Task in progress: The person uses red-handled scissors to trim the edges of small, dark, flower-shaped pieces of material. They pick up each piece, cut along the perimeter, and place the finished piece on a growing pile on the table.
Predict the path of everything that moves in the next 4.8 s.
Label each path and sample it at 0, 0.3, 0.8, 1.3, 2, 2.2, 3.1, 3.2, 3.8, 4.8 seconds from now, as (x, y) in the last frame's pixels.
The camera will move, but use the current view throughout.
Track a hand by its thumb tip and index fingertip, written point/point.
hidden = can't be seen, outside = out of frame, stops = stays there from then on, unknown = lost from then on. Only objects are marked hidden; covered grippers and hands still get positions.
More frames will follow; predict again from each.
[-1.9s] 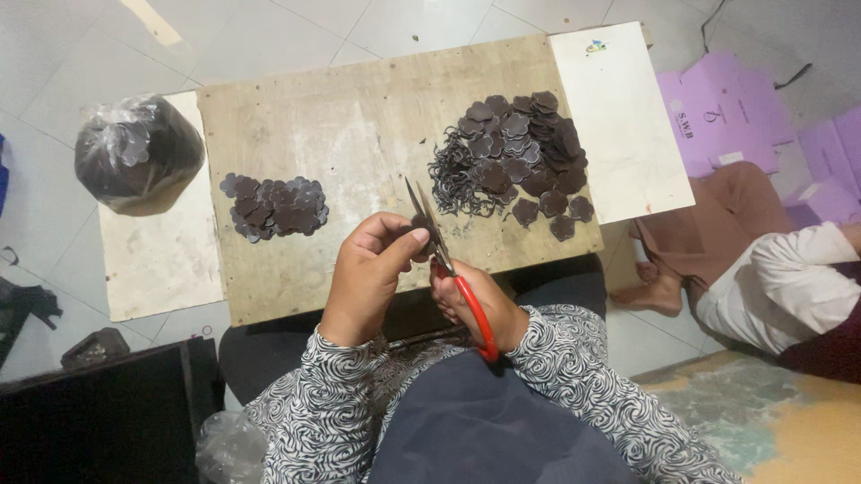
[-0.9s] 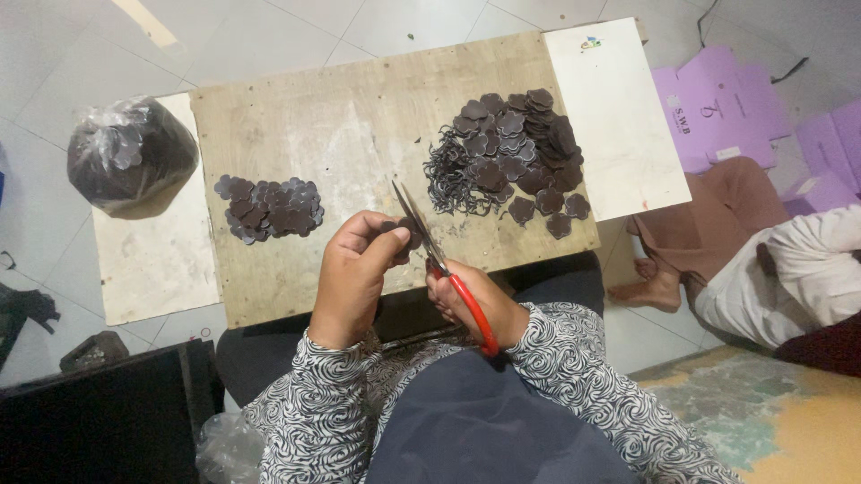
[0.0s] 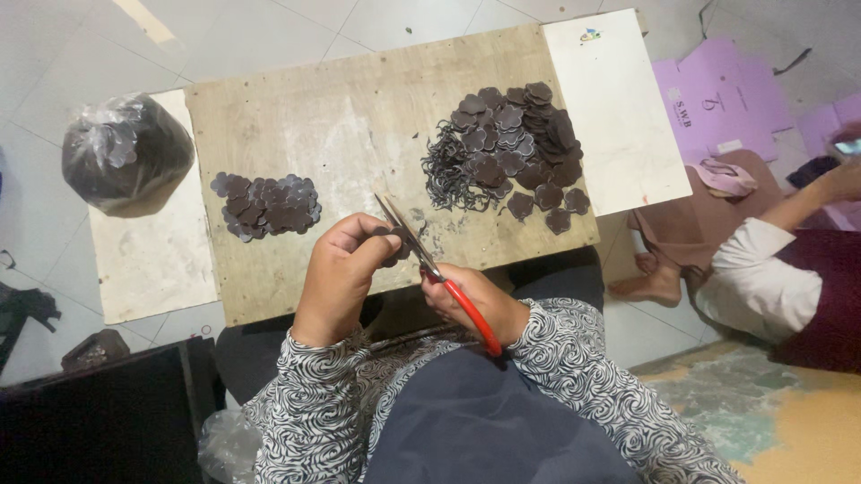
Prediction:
red-handled scissors: (437, 276) (436, 273) (435, 273) (431, 271) (450, 224) (454, 222) (451, 208) (451, 209) (435, 217) (441, 220)
dark flower-shaped piece: (394, 243) (388, 243) (380, 240) (369, 231) (361, 231) (359, 231) (359, 240) (358, 244) (350, 245) (350, 244)
left hand: (390, 240)/(392, 240) (387, 238)/(389, 240) (383, 234)/(383, 238) (371, 230)/(374, 229) (359, 233)/(357, 226) (358, 231)/(353, 224) (365, 233)/(358, 231) (361, 236)/(352, 234) (354, 237)/(347, 236) (354, 238)/(346, 237)
right hand: (430, 285)/(432, 302) (430, 284)/(430, 301) (429, 286)/(431, 302) (425, 282)/(428, 302) (437, 239)/(439, 253) (434, 230)/(440, 256) (428, 227)/(428, 240) (426, 225)/(430, 236) (415, 240)/(420, 233) (417, 242)/(426, 240)

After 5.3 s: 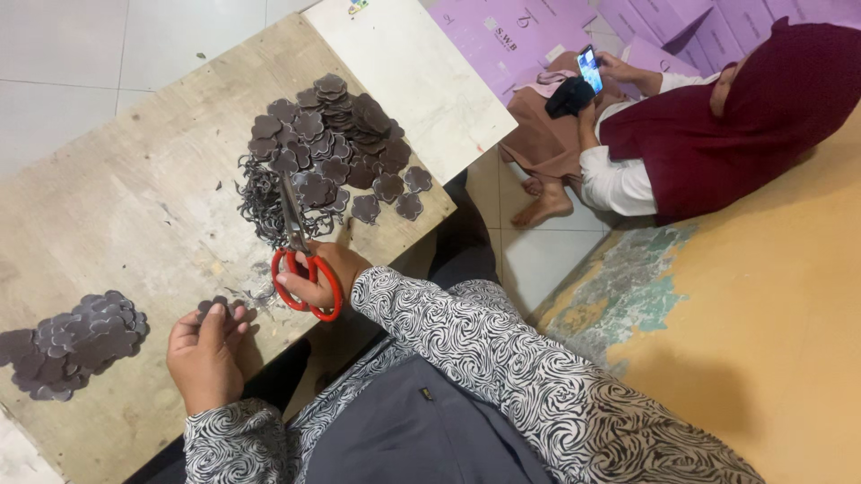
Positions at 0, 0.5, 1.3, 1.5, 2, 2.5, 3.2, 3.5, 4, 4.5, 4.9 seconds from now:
red-handled scissors: (297, 245) (296, 245) (295, 249) (294, 248) (311, 235) (316, 236) (393, 183) (412, 172) (401, 179) stops
pile of thin dark trimmings: (268, 204) (268, 204) (268, 204) (268, 204) (268, 204) (268, 204) (271, 215) (277, 208) (262, 201) (254, 190) (255, 189)
left hand: (214, 307)/(211, 309) (213, 310)/(208, 311) (212, 312)/(209, 314) (213, 313)/(209, 313) (216, 315)/(211, 309) (194, 323)/(70, 346) (322, 263)/(232, 231) (329, 237)/(241, 201) (306, 226)/(252, 193) (291, 225)/(283, 215) (313, 229)/(288, 210)
right hand: (282, 280)/(299, 275) (282, 282)/(300, 274) (279, 285)/(295, 274) (280, 285)/(297, 276) (293, 273)/(314, 273) (294, 273)/(302, 272) (365, 204)/(360, 212) (376, 179)/(374, 188) (361, 190)/(360, 195) (364, 182)/(363, 186) (369, 180)/(369, 183)

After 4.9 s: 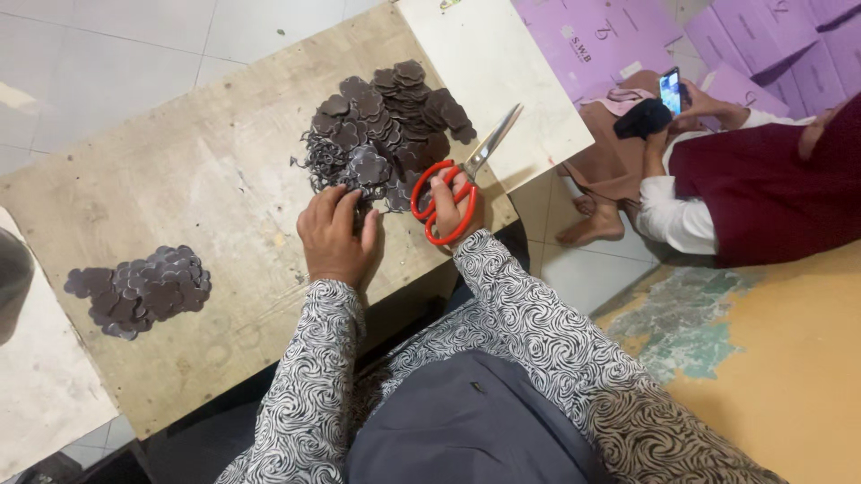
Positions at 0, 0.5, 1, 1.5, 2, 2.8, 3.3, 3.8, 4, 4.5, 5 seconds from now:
red-handled scissors: (467, 171) (460, 172) (457, 168) (454, 171) (455, 172) (460, 169) (467, 162) (476, 165) (454, 165) (421, 192) (426, 198)
dark flower-shaped piece: hidden hidden (347, 206) (341, 207) (342, 206) (343, 204) (314, 200) (337, 245) (306, 228) (321, 278) (331, 287)
left hand: (373, 214)/(353, 191) (378, 181)/(360, 158) (351, 192)/(345, 188) (341, 195)/(336, 193) (345, 193)/(339, 191) (344, 196)/(339, 191) (315, 207)/(305, 194) (331, 250)/(319, 253) (304, 255)/(283, 243) (302, 294)/(269, 294) (336, 315)/(289, 272)
right hand: (433, 173)/(432, 176) (429, 179)/(429, 186) (425, 177)/(425, 182) (422, 180)/(423, 182) (423, 179)/(424, 182) (428, 179)/(428, 184) (435, 173)/(434, 179) (441, 169)/(437, 178) (415, 177)/(407, 186) (357, 259)/(370, 243) (362, 272)/(377, 256)

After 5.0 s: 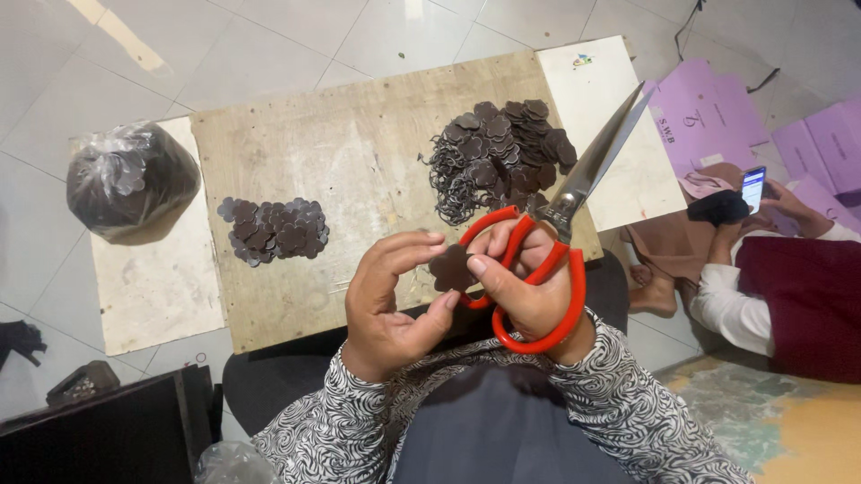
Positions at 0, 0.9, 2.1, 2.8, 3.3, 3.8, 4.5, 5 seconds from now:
red-handled scissors: (553, 216) (553, 223) (555, 235) (573, 248) (563, 257) (538, 256) (534, 177) (551, 194)
dark flower-shaped piece: (453, 269) (433, 245) hidden hidden hidden hidden hidden hidden
dark flower-shaped piece: hidden hidden hidden hidden hidden hidden (437, 209) (448, 224)
pile of thin dark trimmings: (452, 180) (452, 180) (452, 180) (445, 173) (449, 159) (457, 165) stops
left hand: (452, 293)/(435, 245) (426, 261)/(408, 232) (301, 247)/(246, 240) (464, 205)/(435, 174) (474, 189)/(469, 173) (463, 195)/(458, 192) (419, 209)/(411, 197) (431, 230)/(426, 204)
right hand: (477, 265)/(494, 254) (476, 260)/(492, 247) (506, 264)/(509, 263) (520, 268)/(522, 279) (514, 277)/(517, 278) (494, 277)/(498, 284) (462, 219)/(476, 201) (476, 225)/(486, 207)

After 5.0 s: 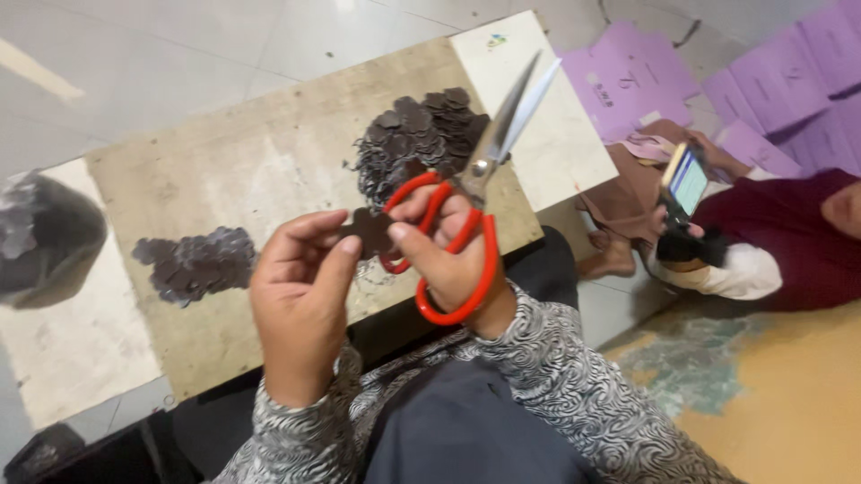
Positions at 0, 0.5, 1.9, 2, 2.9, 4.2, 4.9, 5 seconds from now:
red-handled scissors: (470, 186) (465, 193) (358, 226) (358, 226) (382, 214) (408, 279) stops
dark flower-shaped piece: (369, 233) (367, 230) (321, 239) (324, 239) (329, 236) (374, 232) stops
left hand: (350, 243)/(341, 216) (350, 237)/(339, 213) (316, 245)/(307, 238) (318, 244)/(309, 237) (323, 239)/(315, 231) (371, 249)/(355, 222) (368, 247)/(350, 230) (369, 246)/(349, 230)
right hand: (400, 229)/(408, 209) (404, 228)/(408, 223) (370, 257)/(380, 220) (371, 258)/(381, 219) (384, 238)/(399, 209) (417, 327)/(386, 281) (417, 323)/(389, 291) (418, 322)/(389, 292)

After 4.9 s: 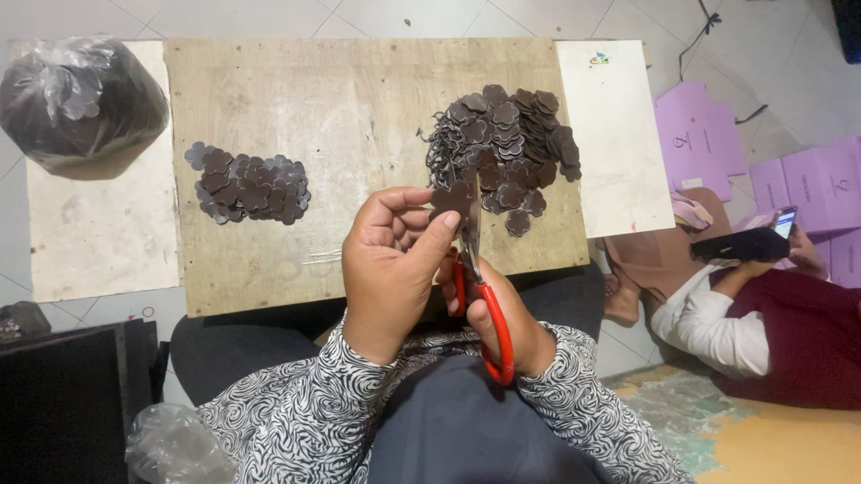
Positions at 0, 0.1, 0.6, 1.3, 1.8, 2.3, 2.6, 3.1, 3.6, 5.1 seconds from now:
red-handled scissors: (472, 269) (473, 269) (472, 268) (466, 269) (467, 268) (474, 272) (474, 278) (481, 285) (476, 285) (469, 270)
dark flower-shaped piece: (452, 203) (453, 203) (454, 203) (449, 214) (447, 213) (452, 226) (448, 229) (454, 237) (446, 239) (457, 231)
left hand: (447, 219)/(432, 196) (449, 219)/(431, 196) (448, 219)/(431, 196) (445, 228)/(426, 191) (442, 227)/(426, 195) (449, 236)/(441, 232) (445, 237)/(443, 240) (453, 249)/(456, 250) (443, 240)/(442, 237) (451, 229)/(450, 234)
right hand: (479, 310)/(440, 269) (481, 309)/(439, 270) (480, 301)/(453, 296) (470, 307)/(446, 289) (468, 300)/(450, 292) (478, 309)/(442, 282) (482, 312)/(439, 277) (495, 322)/(441, 285) (493, 317)/(447, 299) (465, 295)/(435, 278)

